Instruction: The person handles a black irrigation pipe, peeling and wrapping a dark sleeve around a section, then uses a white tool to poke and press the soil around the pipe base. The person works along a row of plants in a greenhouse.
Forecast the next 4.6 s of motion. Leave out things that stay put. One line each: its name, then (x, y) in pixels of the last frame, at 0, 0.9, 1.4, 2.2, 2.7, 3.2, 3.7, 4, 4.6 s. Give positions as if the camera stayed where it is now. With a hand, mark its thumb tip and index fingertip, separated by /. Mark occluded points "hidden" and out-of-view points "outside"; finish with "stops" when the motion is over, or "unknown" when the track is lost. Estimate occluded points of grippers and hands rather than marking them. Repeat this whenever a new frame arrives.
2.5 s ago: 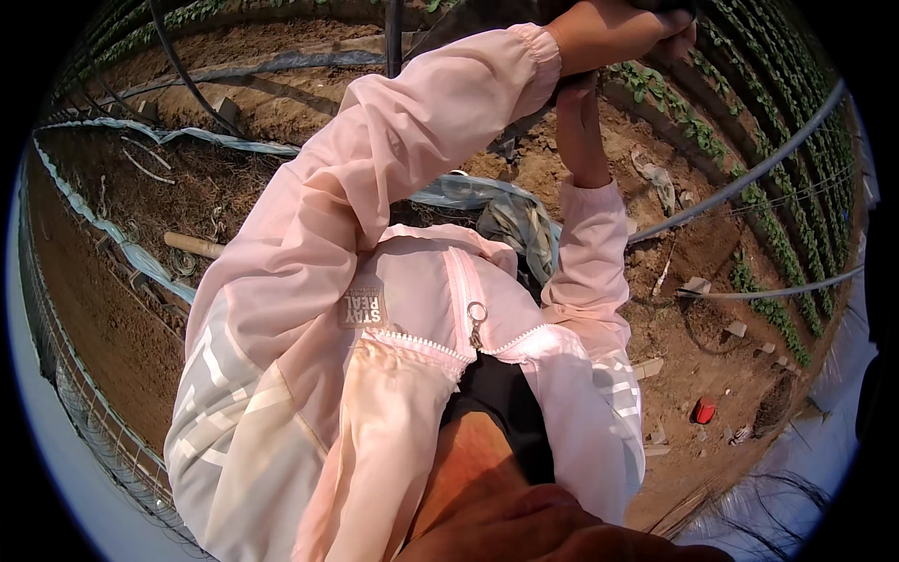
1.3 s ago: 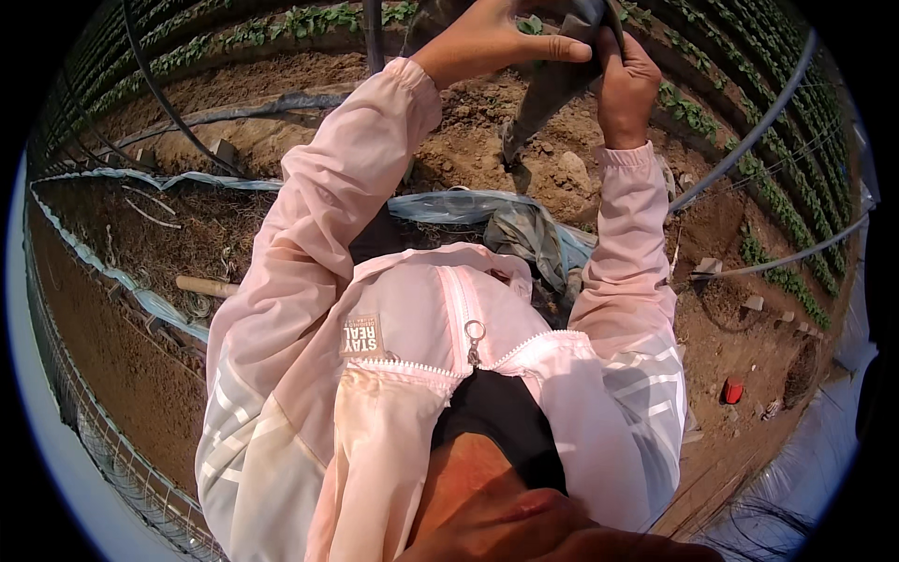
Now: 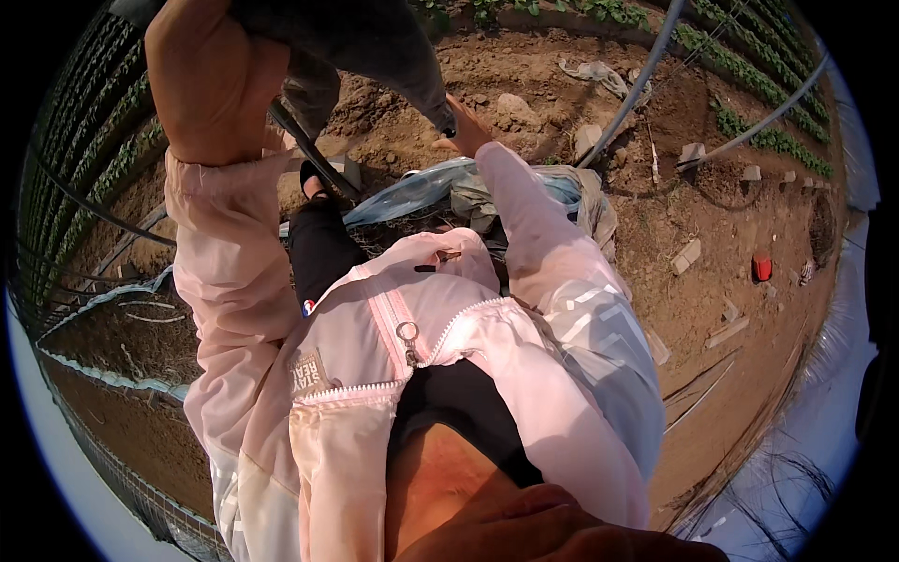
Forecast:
black lay-flat irrigation hose: (358, 35) (405, 42) (541, 16) (240, 116) (450, 114) (599, 148) (624, 189) (662, 198) (626, 170)
left hand: (294, 15)/(290, 3) (229, 83)/(229, 65) (289, 122)/(289, 105) unknown
right hand: (435, 144)/(445, 93) (438, 105)/(442, 96) (451, 115)/(464, 98) (428, 150)/(434, 124) (614, 163)/(621, 146) (644, 188)/(640, 176) (655, 187)/(651, 183) (696, 191)/(694, 184) (642, 174)/(638, 171)

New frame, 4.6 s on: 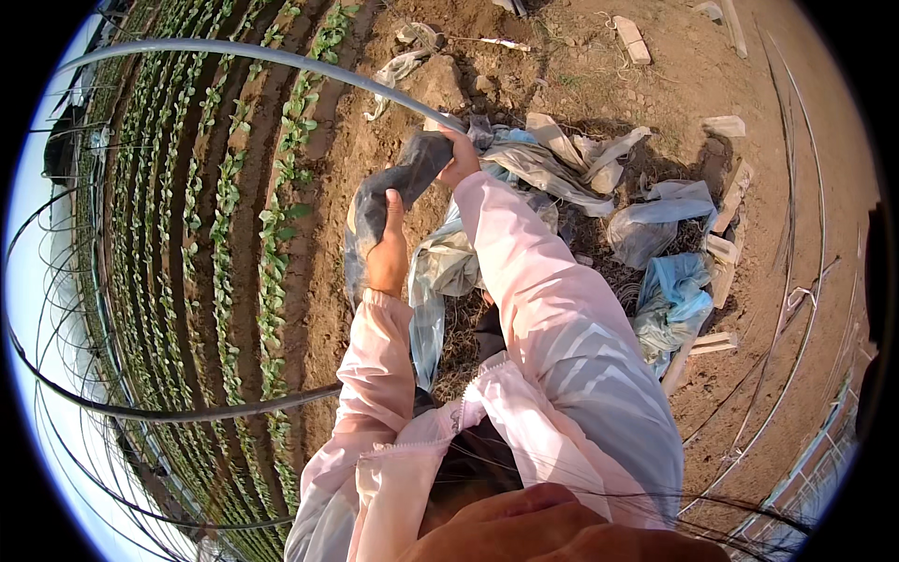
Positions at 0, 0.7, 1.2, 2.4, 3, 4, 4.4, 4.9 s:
black lay-flat irrigation hose: (398, 180) (379, 185) (403, 219) (435, 149) (415, 136) (417, 45) (417, 32) (423, 41)
left hand: (386, 192)/(386, 181) (390, 188)/(390, 176) (425, 206)/(428, 198) (413, 155)/(400, 122) (386, 152)/(374, 134) (423, 21)/(422, 28) (404, 16)/(404, 13) (401, 40)/(397, 35)
right hand: (436, 127)/(430, 134) (420, 154)/(414, 142) (459, 190)/(432, 162) (514, 98)/(476, 87) (444, 111)/(425, 125) (413, 14)/(397, 24) (463, 54)/(422, 57) (469, 41)/(432, 50)

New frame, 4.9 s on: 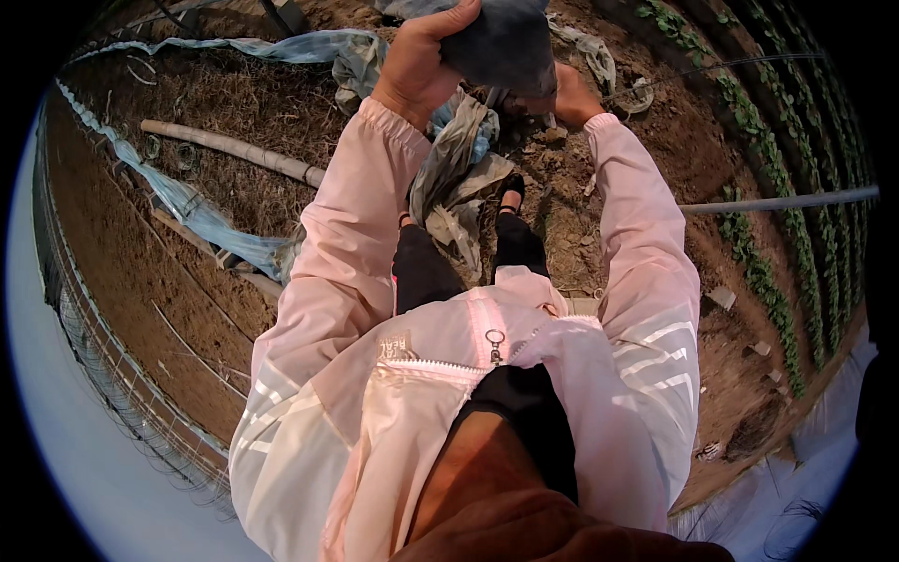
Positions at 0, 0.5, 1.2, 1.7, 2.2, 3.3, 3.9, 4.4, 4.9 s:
black lay-flat irrigation hose: (503, 45) (541, 48) (553, 23) (550, 37) (518, 53) (559, 36) (597, 54) (498, 49) (489, 27)
left hand: (455, 8)/(481, 9) (515, 9)/(541, 11) (553, 21)/(571, 26) (551, 21)/(565, 32) (524, 19)/(536, 23) (565, 73)/(567, 46) (630, 65)/(620, 33) outside unknown
right hand: (520, 102)/(523, 64) (548, 88)/(552, 60) (674, 94)/(669, 59) (651, 69)/(627, 40) (515, 111)/(511, 70) (560, 58)/(560, 56) (593, 137)/(604, 89) (571, 133)/(576, 98) (572, 103)/(576, 79)

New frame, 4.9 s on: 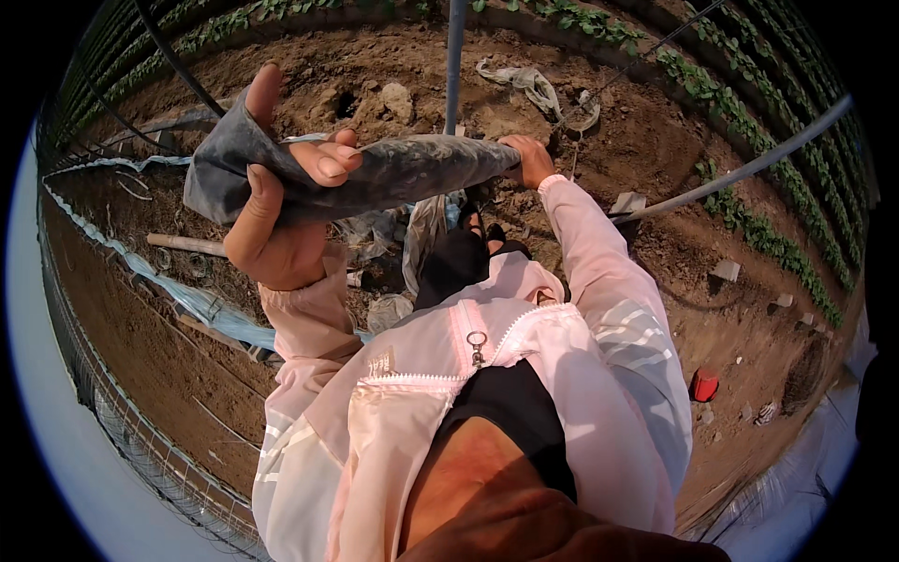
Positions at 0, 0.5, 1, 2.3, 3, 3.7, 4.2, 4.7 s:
black lay-flat irrigation hose: (386, 169) (377, 160) (395, 164) (487, 148) (481, 148) (490, 145) (497, 143) (503, 141)
left hand: (242, 177)/(271, 78) (226, 142)/(276, 44) (252, 124)/(248, 43) (473, 109)/(460, 71) (456, 113)/(441, 77) (471, 104)/(461, 73) (475, 102)/(468, 70) (481, 101)/(471, 70)
right hand: (503, 168)/(499, 145) (510, 160)/(507, 137) (530, 156)/(533, 148) (508, 159)/(512, 140) (509, 154)/(511, 133) (513, 158)/(515, 136) (507, 159)/(512, 130) (504, 164)/(509, 130)

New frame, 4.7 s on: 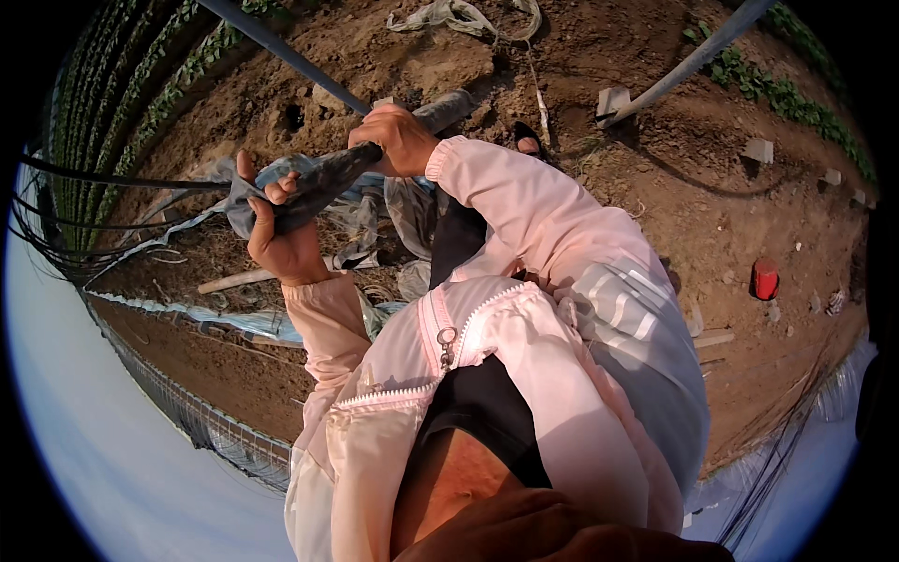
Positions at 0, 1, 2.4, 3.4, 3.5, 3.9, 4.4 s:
black lay-flat irrigation hose: (326, 178) (317, 172) (333, 216) (325, 221) (318, 217) (286, 208) (209, 221)
left hand: (248, 202)/(245, 158) (289, 180)/(254, 148) (225, 311)/(180, 259) (225, 308)/(178, 264) (239, 289)/(194, 248) (239, 240)/(204, 202) (212, 200)/(183, 167)
right hand: (364, 177)/(348, 145) (353, 157)/(337, 129) (467, 131)/(448, 121) (414, 160)/(397, 141) (400, 164)/(382, 147) (360, 181)/(341, 151) (299, 172)/(293, 111)

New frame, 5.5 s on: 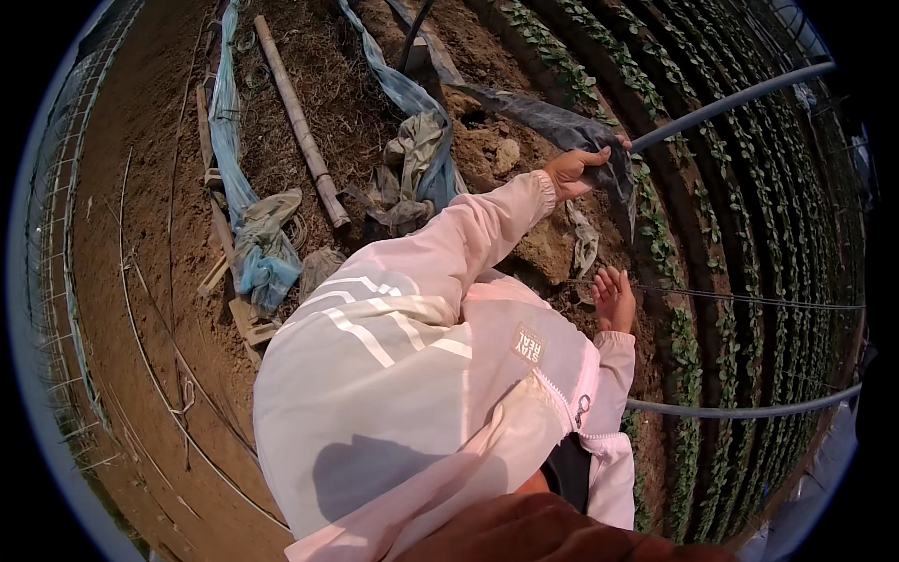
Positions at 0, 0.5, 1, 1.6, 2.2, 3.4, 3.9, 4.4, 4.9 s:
black lay-flat irrigation hose: (579, 136) (600, 207) (617, 283) (619, 302) (628, 309) (614, 315) (635, 308) (594, 243) (592, 213)
left hand: (606, 149)/(621, 144) (569, 188)/(578, 179) (535, 228)/(530, 233) (548, 197)/(554, 225) (561, 182)/(568, 200) (526, 164)/(538, 182) (547, 158)/(566, 152) (577, 181)/(580, 163) (601, 252)/(614, 239)
right hand: (623, 266)/(608, 263) (677, 289)/(673, 267) (659, 302)/(659, 295) (662, 336)/(662, 317) (678, 371)/(685, 352) (679, 407)/(689, 389) (685, 399)/(688, 380) (638, 347)/(626, 332) (613, 281)/(625, 262)

